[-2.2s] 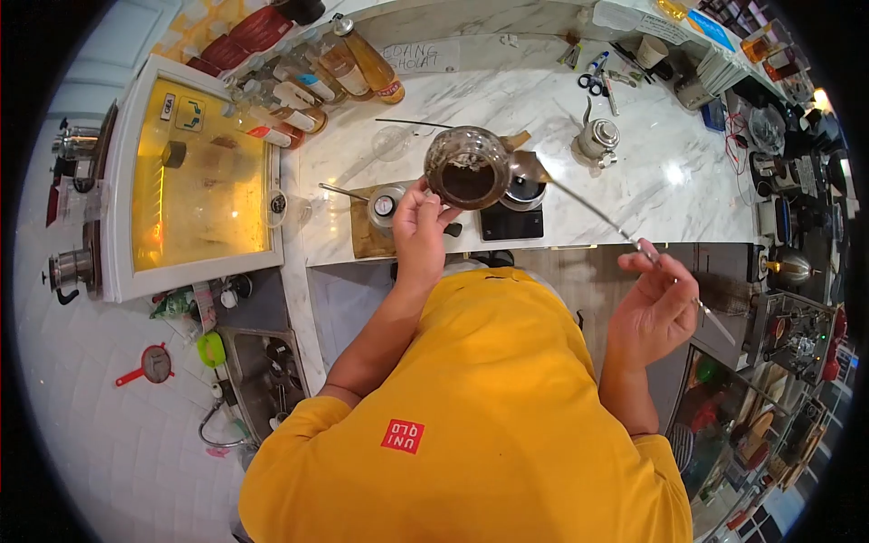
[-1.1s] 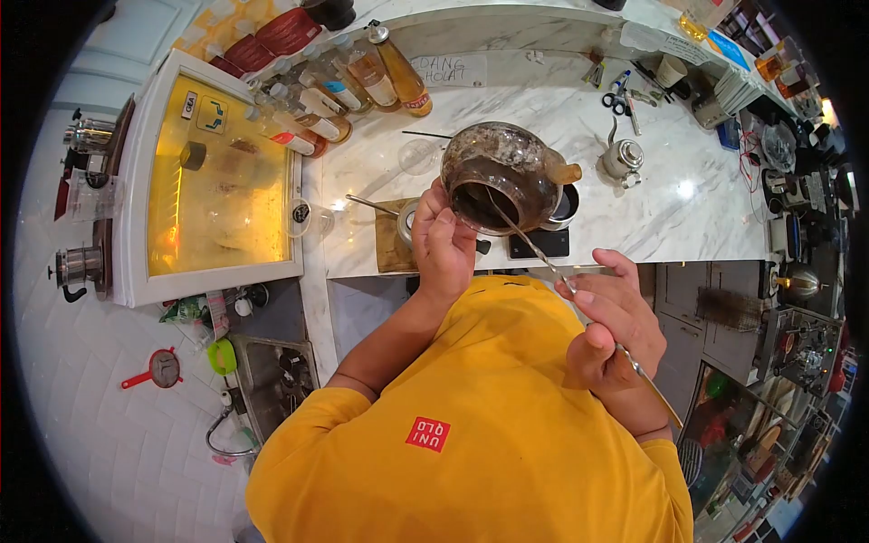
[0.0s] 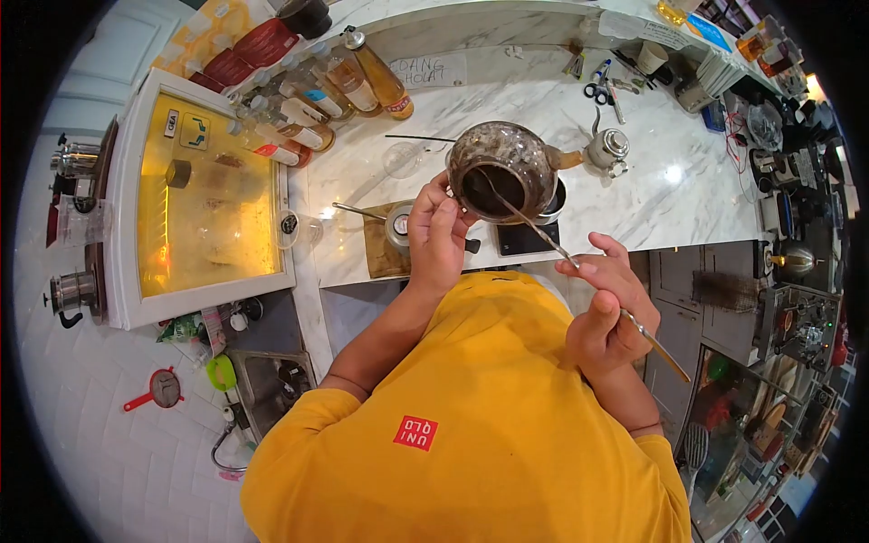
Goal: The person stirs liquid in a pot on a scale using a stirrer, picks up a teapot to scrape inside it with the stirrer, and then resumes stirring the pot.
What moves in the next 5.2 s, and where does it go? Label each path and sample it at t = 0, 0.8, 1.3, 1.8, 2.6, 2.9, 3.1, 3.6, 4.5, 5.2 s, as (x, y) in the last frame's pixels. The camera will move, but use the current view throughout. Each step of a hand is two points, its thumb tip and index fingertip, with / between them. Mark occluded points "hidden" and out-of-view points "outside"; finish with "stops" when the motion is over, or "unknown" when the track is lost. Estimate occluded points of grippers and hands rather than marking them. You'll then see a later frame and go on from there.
long metal bar spoon: (574, 263) (653, 233) (616, 226) (593, 228) (596, 220) (591, 222) (588, 228) (593, 224) (605, 231) (604, 279)
left hand: (449, 199)/(452, 209) (456, 183)/(461, 195) (451, 183)/(455, 194) (454, 184)/(457, 196) (451, 183)/(454, 194) (454, 182)/(455, 193) (455, 181)/(456, 192) (453, 185)/(454, 196) (454, 187)/(455, 200) (467, 204)/(465, 217)
right hand: (606, 294)/(585, 265) (699, 260)/(674, 244) (636, 233)/(616, 229) (604, 234)/(595, 232) (604, 227)/(598, 225) (592, 229)/(591, 227) (595, 230)/(591, 229) (595, 232)/(594, 230) (614, 238)/(609, 236) (636, 314)/(615, 284)

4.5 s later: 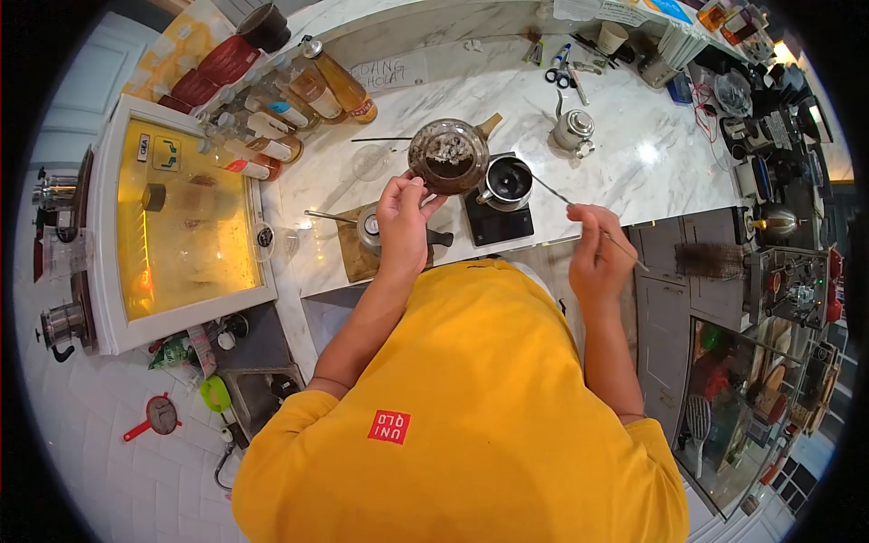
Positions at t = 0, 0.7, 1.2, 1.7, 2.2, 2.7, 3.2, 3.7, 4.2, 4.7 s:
glass teapot with coffee grounds: (449, 155) (475, 161) (470, 174) (475, 184) (475, 196) (492, 205) (522, 191) (521, 169) (465, 153) (452, 143)
long metal bar spoon: (572, 206) (569, 249) (575, 269) (586, 277) (596, 290) (605, 311) (622, 235) (618, 194) (621, 178) (589, 175)
left hand: (418, 181)/(420, 194) (430, 195)/(429, 208) (421, 209)/(418, 222) (428, 222)/(416, 228) (423, 237)/(415, 241) (445, 243)/(436, 248) (484, 222)/(474, 234) (493, 197)/(488, 207) (436, 182)/(444, 191) (424, 174)/(433, 183)
right hand: (581, 213)/(577, 211) (606, 279)/(582, 253) (622, 311)/(594, 276) (648, 320)/(610, 283) (654, 335)/(617, 298) (649, 348)/(618, 313) (670, 235)/(639, 233) (666, 192)/(638, 192) (671, 176)/(647, 178) (610, 170)/(587, 176)

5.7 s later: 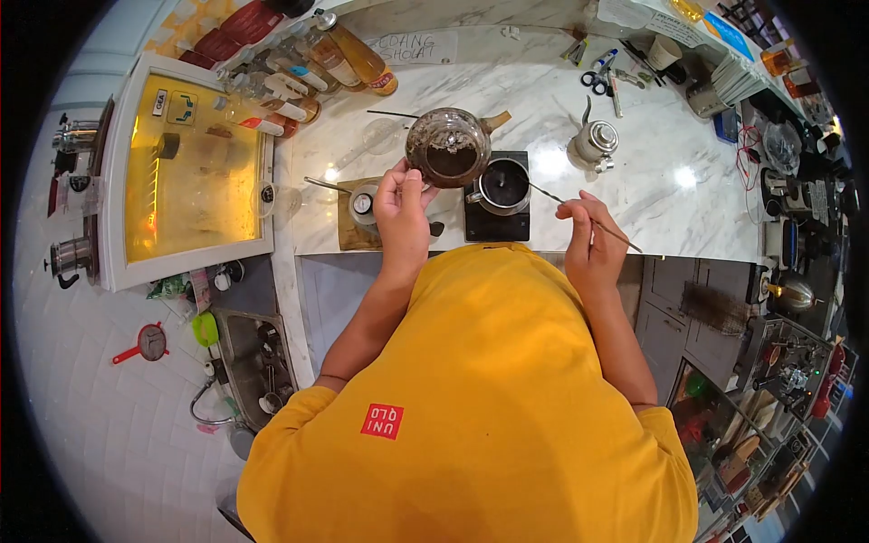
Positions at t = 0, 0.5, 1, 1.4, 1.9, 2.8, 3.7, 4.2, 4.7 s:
long metal bar spoon: (568, 205) (549, 213) (560, 211) (553, 212) (562, 207) (557, 200) (548, 209) (556, 210) (557, 211)
right hand: (580, 206)/(567, 207) (547, 213)/(547, 217) (561, 213)/(562, 216) (552, 214)/(554, 216) (567, 208)/(562, 209) (558, 204)/(557, 206) (544, 209)/(546, 212) (555, 209)/(557, 210) (562, 211)/(557, 211)

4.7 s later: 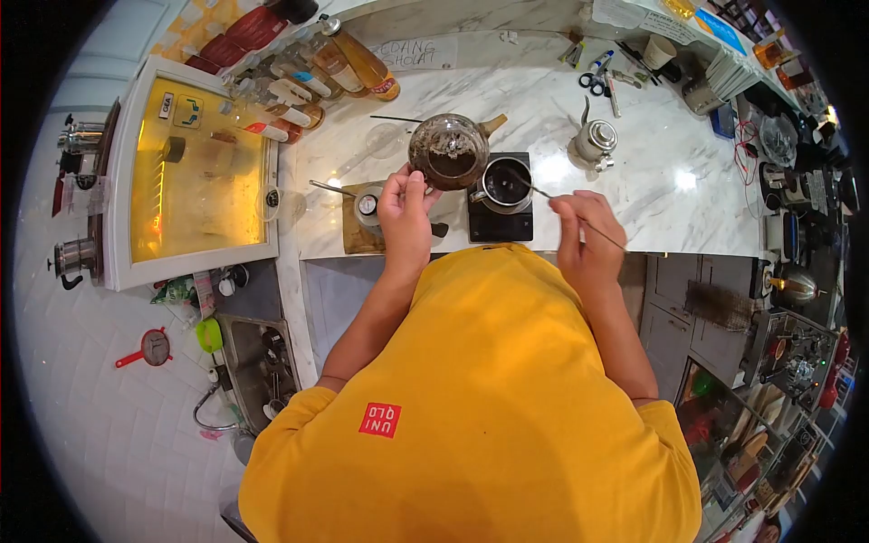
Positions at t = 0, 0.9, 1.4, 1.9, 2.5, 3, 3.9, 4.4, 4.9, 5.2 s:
glass teapot with coffee grounds: (448, 151) (475, 148) (517, 117) (512, 106) (515, 115) stops
long metal bar spoon: (559, 202) (569, 196) (583, 130) (583, 113) (610, 137) (608, 175) (579, 175) (577, 189) (582, 195) (582, 202)
left hand: (415, 174)/(421, 185) (429, 162)/(439, 172) (480, 111)/(480, 122) (486, 104)/(485, 111) (494, 111)/(491, 121) (482, 111)/(468, 106) (480, 193)/(476, 193) stops
right hand: (564, 202)/(559, 203) (590, 198)/(567, 188) (581, 125)/(569, 124) (590, 110)/(576, 108) (637, 142)/(613, 136) (642, 178)/(613, 174) (606, 162)/(587, 171) (611, 178)/(589, 185) (619, 195)/(598, 196) (618, 205)/(596, 202)

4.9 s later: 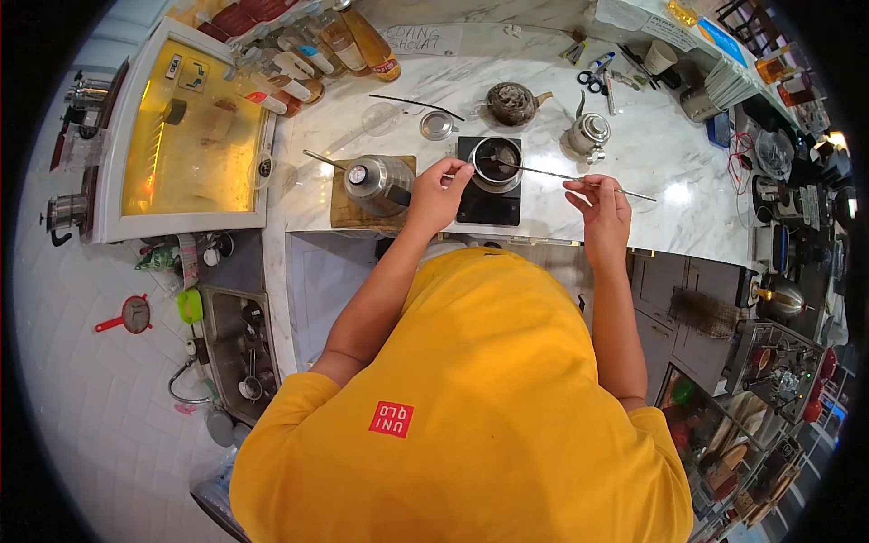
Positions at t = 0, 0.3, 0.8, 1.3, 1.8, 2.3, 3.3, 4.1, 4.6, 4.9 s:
long metal bar spoon: (570, 178) (570, 184) (575, 186) (570, 185) (570, 196) (575, 189) (587, 179) (581, 115) (573, 106) (573, 106)
round metal filter press disc: hidden (496, 161) (497, 161) (497, 160) (498, 160) (501, 152) (503, 145) (512, 95) stops
left hand: (469, 170)/(467, 171) (470, 170)/(467, 172) (471, 170)/(467, 172) (470, 170)/(467, 172) (470, 169)/(467, 172) (469, 169)/(467, 171) (466, 170)/(459, 159) (459, 165)/(453, 151) stops
right hand: (607, 180)/(587, 179) (605, 189)/(584, 185) (612, 197)/(591, 191) (601, 192)/(582, 185) (602, 207)/(583, 198) (611, 205)/(591, 194) (630, 194)/(608, 182) (612, 124)/(595, 117) (602, 112)/(585, 107) (599, 108)/(582, 103)

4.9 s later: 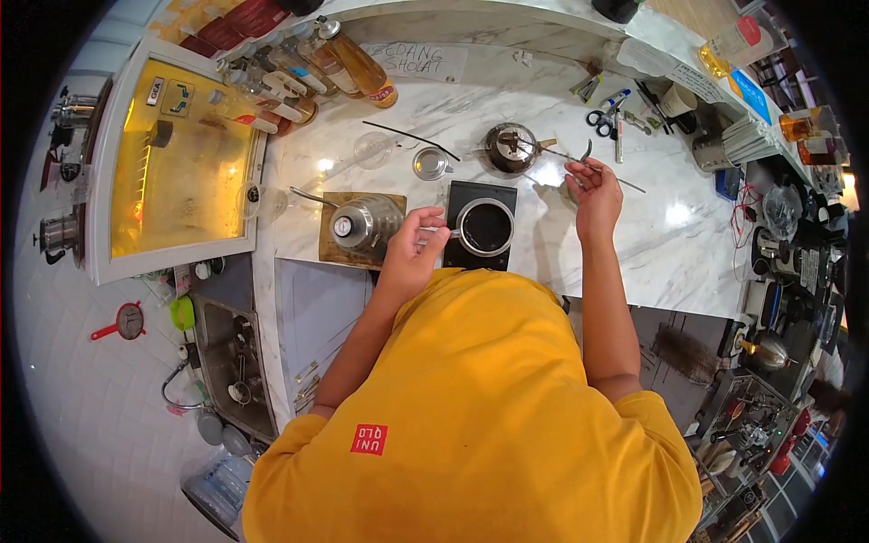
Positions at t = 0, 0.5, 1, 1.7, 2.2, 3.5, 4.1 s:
long metal bar spoon: (577, 163) (578, 161) (589, 184) (534, 289) (501, 296) (477, 302) (474, 307)
left hand: (445, 232)/(441, 214) (447, 235)/(441, 214) (448, 237)/(444, 218) (459, 235)/(451, 232) (462, 239)/(454, 239) stops
right hand: (604, 168)/(587, 160) (605, 168)/(588, 160) (621, 199)/(605, 187) (548, 300)/(538, 289) (502, 304)/(503, 298) (476, 305)/(476, 302) (473, 313)/(473, 311)

